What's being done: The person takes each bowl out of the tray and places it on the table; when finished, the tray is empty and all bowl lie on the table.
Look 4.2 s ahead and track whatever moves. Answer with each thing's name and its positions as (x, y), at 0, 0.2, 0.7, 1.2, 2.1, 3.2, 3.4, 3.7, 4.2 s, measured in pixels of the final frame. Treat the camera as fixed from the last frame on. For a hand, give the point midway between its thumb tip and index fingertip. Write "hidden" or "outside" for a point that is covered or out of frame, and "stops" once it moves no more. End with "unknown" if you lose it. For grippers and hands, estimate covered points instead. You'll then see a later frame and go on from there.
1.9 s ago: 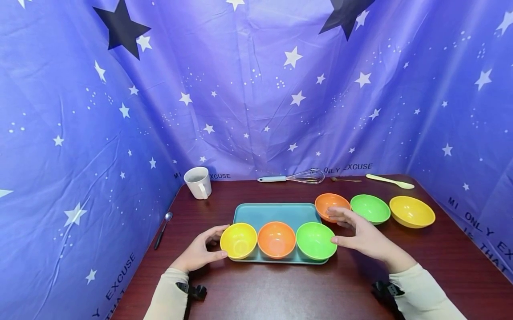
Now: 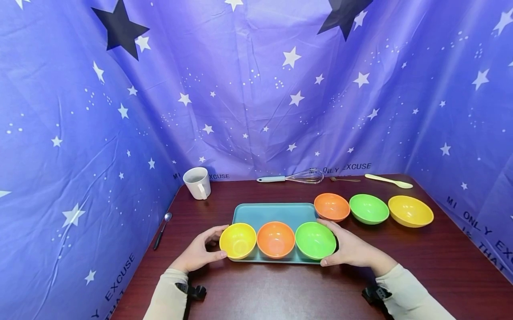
green plastic bowl: (315, 241) (316, 241) (317, 235) (326, 233) (342, 240) stops
right hand: (322, 241) (322, 241) (324, 237) (334, 235) (350, 241) (351, 240) (351, 240) (352, 239) (347, 228)

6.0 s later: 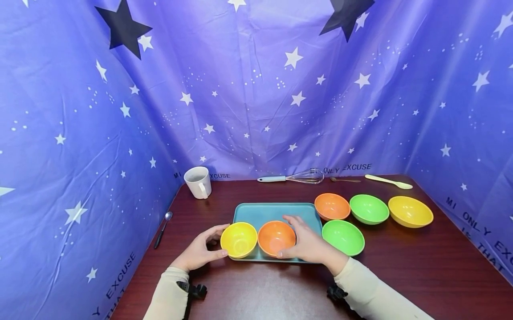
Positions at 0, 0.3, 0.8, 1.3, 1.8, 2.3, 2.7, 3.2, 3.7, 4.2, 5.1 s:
orange plastic bowl: (277, 239) (277, 239) (277, 239) (277, 239) (278, 235) (286, 228) (304, 223) (329, 215) (352, 216) (372, 219) (386, 235)
right hand: (283, 236) (282, 238) (280, 241) (280, 241) (281, 238) (289, 230) (306, 225) (333, 218) (357, 217) (377, 221) (393, 234)

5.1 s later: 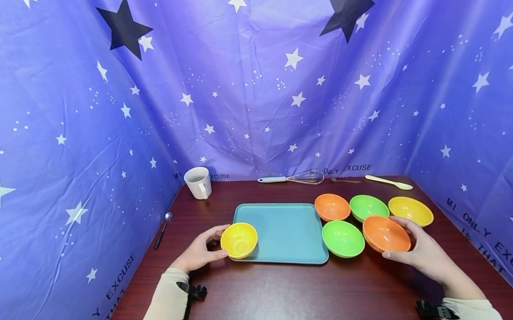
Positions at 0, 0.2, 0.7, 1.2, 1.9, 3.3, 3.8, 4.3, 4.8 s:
left hand: (231, 240) (231, 240) (231, 240) (231, 240) (231, 241) (232, 251) stops
right hand: (393, 235) (392, 238) (392, 242) (394, 243) (397, 231) (325, 206) (299, 212) (278, 218) (266, 225)

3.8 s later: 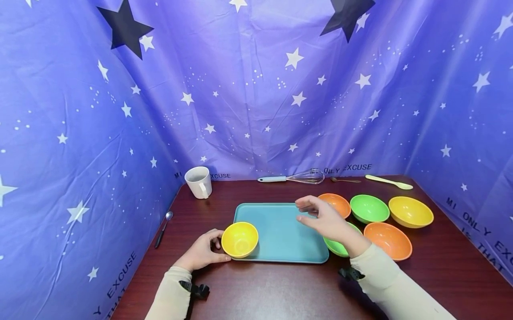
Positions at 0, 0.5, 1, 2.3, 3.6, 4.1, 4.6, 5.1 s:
yellow plastic bowl: (240, 240) (240, 240) (240, 240) (239, 239) (256, 224) (275, 216) (310, 213) (350, 210)
right hand: (300, 212) (279, 218) (267, 224) (251, 227) (269, 213) (289, 204) (326, 203) (368, 204)

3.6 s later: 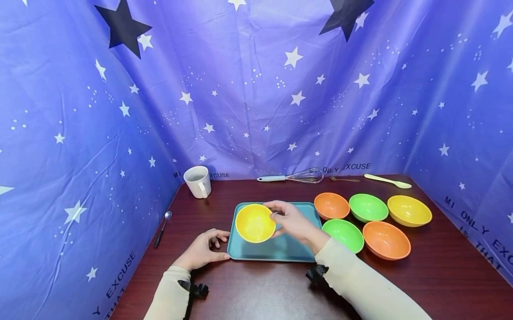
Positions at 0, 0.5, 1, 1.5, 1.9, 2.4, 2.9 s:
yellow plastic bowl: (256, 223) (275, 215) (309, 212) (349, 209) (380, 211) (415, 219) (435, 231)
right hand: (268, 213) (288, 204) (326, 203) (367, 204) (400, 207) (438, 217) (461, 231)

